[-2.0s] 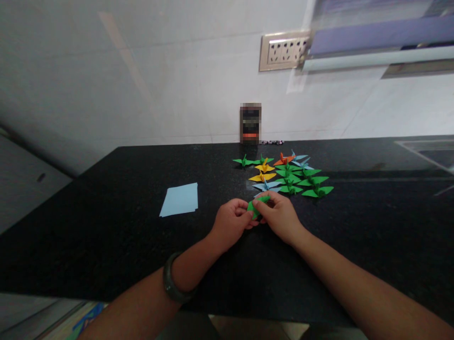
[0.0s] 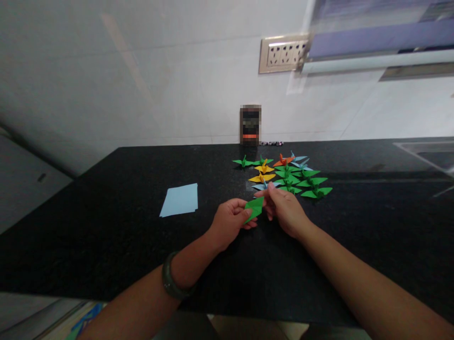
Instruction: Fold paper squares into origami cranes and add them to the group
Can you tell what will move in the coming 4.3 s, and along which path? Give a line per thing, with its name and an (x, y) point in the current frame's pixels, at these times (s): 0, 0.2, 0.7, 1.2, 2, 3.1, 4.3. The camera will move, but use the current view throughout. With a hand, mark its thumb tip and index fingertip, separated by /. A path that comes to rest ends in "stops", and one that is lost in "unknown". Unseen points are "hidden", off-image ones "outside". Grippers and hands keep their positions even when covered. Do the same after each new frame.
partly folded green origami paper: (254, 208) (248, 211) (247, 201) (249, 202) (250, 203) (250, 198) (249, 203)
left hand: (256, 210)/(253, 210) (250, 207)/(249, 205) (248, 199)/(252, 204) (256, 210)/(258, 205) (254, 205)/(258, 209) (255, 207)/(256, 201) (244, 195)/(251, 203)
right hand: (265, 186)/(260, 201) (251, 208)/(250, 205) (253, 213)/(246, 208) (255, 208)/(249, 195) (260, 199)/(253, 192) (254, 208)/(252, 204) (251, 209)/(244, 203)

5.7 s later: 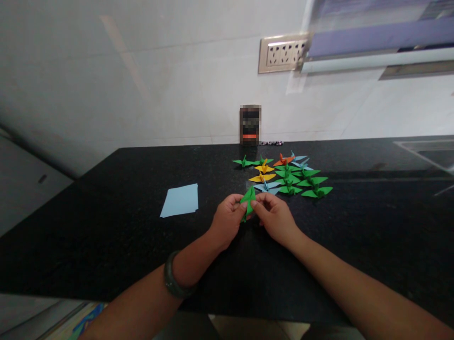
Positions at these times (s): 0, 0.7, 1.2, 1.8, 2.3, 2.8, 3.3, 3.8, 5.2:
left hand: (251, 203)/(250, 203) (255, 217)/(256, 213) (257, 212)/(255, 208) (254, 210)/(246, 201) (247, 204)/(249, 201) (246, 211)/(251, 212) (241, 204)/(249, 198) (255, 208)/(255, 212) (248, 206)/(248, 209)
right hand: (252, 202)/(252, 205) (258, 199)/(259, 205) (257, 199)/(259, 204) (258, 197)/(260, 201) (256, 200)/(255, 202) (255, 205)/(252, 209) (261, 199)/(260, 204) (256, 204)/(255, 209) (256, 199)/(259, 208)

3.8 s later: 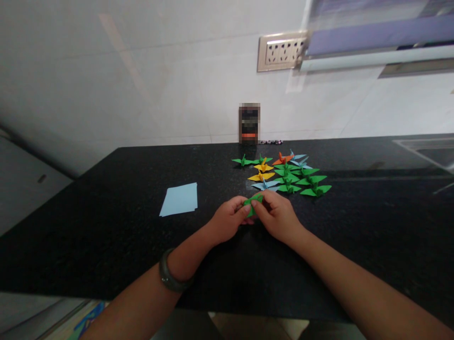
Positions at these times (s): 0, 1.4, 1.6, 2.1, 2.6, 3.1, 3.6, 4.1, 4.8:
left hand: (254, 206)/(254, 210) (246, 204)/(247, 207) (246, 202)/(248, 206) (248, 203)/(250, 207) (248, 207)/(251, 205) (248, 211)/(252, 207) (246, 209)/(244, 212) (244, 210)/(248, 207) (252, 202)/(254, 216)
right hand: (255, 202)/(254, 208) (255, 197)/(258, 206) (257, 192)/(263, 204) (263, 190)/(265, 200) (260, 195)/(262, 205) (256, 199)/(258, 208) (256, 198)/(258, 208) stops

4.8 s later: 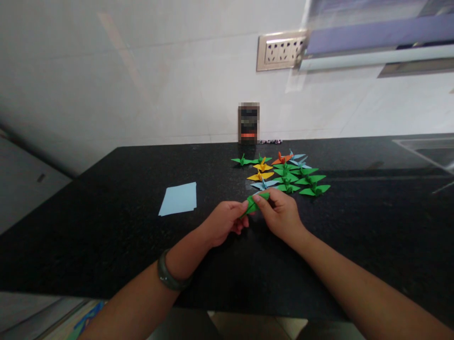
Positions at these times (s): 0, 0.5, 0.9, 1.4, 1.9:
left hand: (251, 202)/(254, 216) (251, 205)/(251, 219) (247, 199)/(245, 217) (255, 216)/(251, 221) (257, 210)/(250, 219)
right hand: (256, 197)/(255, 205) (257, 197)/(256, 204) (257, 194)/(260, 203) (262, 189)/(268, 199) (247, 205)/(250, 207)

